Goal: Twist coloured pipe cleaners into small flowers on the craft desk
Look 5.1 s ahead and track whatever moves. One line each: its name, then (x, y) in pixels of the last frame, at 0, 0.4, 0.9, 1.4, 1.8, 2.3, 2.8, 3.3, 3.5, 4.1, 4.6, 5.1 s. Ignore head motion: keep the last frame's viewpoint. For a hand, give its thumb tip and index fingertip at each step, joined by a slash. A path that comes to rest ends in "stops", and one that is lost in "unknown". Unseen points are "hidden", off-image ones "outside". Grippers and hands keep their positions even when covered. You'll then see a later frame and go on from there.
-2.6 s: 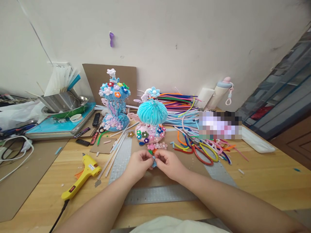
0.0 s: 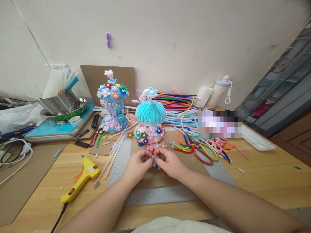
left hand: (155, 159)/(154, 158) (155, 159)/(155, 160) (156, 156)/(152, 155) (156, 157)/(154, 157) (157, 158)/(154, 156) (156, 155)/(154, 158) (158, 156)/(154, 160) (156, 155)/(152, 157) (156, 157)/(153, 158) (152, 151)/(150, 153) (156, 155)/(153, 156) (153, 152)/(154, 154)
right hand: (155, 160)/(155, 159) (156, 160)/(156, 160) (155, 157)/(154, 159) (155, 158)/(154, 161) (154, 159)/(155, 162) (154, 156)/(156, 161) (156, 155)/(158, 160) (154, 157)/(155, 160) (154, 158)/(155, 161) (155, 152)/(156, 156) (154, 157)/(156, 163) (158, 150)/(157, 156)

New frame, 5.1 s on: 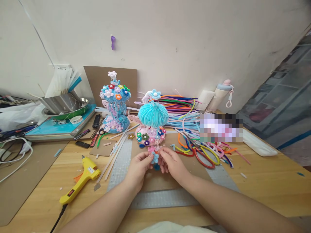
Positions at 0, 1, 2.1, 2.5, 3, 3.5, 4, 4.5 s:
left hand: (155, 154)/(155, 156) (158, 158)/(155, 158) (153, 153)/(150, 156) (157, 157)/(153, 157) (159, 160)/(156, 161) (157, 159)/(154, 159) (155, 156)/(153, 155) (157, 157)/(154, 159)
right hand: (159, 152)/(159, 159) (156, 158)/(155, 160) (158, 151)/(158, 156) (157, 155)/(157, 159) (156, 160)/(158, 165) (155, 157)/(157, 163) (157, 157)/(158, 161) (155, 159)/(158, 166)

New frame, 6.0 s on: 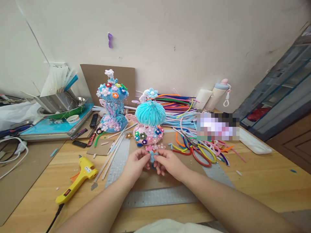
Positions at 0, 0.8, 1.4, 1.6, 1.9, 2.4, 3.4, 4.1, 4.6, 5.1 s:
light blue pipe cleaner flower: (152, 156) (153, 159) (153, 157) (155, 153) (152, 157) (154, 158) (154, 163) (152, 156) (151, 159) (149, 156)
left hand: (153, 154)/(150, 157) (151, 162)/(152, 166) (153, 160)/(153, 164) (154, 155)/(154, 157) (157, 160)/(155, 162) (154, 160)/(153, 163) (152, 165)/(153, 169) (151, 155)/(151, 160) (156, 161)/(154, 162) (155, 156)/(152, 158)
right hand: (153, 156)/(154, 160) (156, 162)/(158, 169) (156, 160)/(159, 165) (156, 157)/(157, 161) (155, 155)/(156, 159) (156, 161)/(154, 164) (158, 164)/(160, 168) (156, 158)/(154, 161) (155, 159)/(157, 165) (155, 155)/(156, 161)

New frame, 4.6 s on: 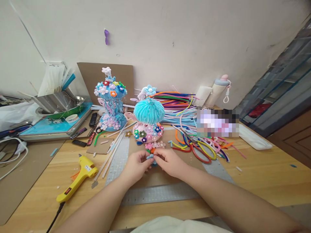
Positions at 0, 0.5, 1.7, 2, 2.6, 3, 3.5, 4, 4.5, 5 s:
light blue pipe cleaner flower: (151, 157) (148, 154) (150, 156) (139, 151) (140, 148) stops
dark blue pipe cleaner flower: (139, 143) (139, 143) (139, 143) (139, 143) (140, 143) (151, 151) (154, 157) (155, 158) (156, 159) (152, 158)
left hand: (156, 159)/(154, 160) (154, 154)/(152, 156) (153, 156)/(152, 158) (138, 149)/(140, 149) (140, 143)/(138, 144) (150, 154)/(149, 154) (155, 160)/(155, 158) (156, 163)/(153, 160) (155, 163)/(153, 166) (149, 160)/(153, 157)
right hand: (155, 157)/(157, 163) (155, 153)/(156, 159) (155, 157)/(157, 163) (158, 149)/(156, 151) (158, 147)/(158, 152) (154, 152)/(152, 152) (154, 159)/(151, 160) (155, 159)/(154, 165) (154, 156)/(155, 166) (151, 158)/(155, 167)

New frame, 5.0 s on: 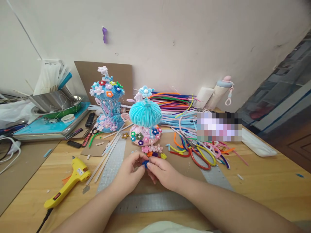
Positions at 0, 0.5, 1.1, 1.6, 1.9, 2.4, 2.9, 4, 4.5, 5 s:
dark blue pipe cleaner flower: (145, 164) (146, 161) (150, 166) (149, 166) (149, 165) (148, 173) (150, 176) (119, 192) (104, 191) (101, 188)
left hand: (144, 166)/(148, 163) (147, 161)/(147, 159) (147, 166)/(148, 165) (148, 163)/(149, 161) (148, 162)/(149, 162) (145, 171)/(148, 172) (145, 172)/(149, 177) (122, 193)/(117, 192) (108, 186)/(106, 181) (106, 190)/(105, 190)
right hand: (146, 164)/(150, 173) (149, 168)/(148, 168) (154, 167)/(151, 167) (152, 163)/(153, 168) (152, 163)/(155, 169) (152, 171)/(154, 174) (155, 173)/(155, 177) (142, 184)/(139, 185) (144, 180)/(140, 180) (145, 181)/(141, 182)

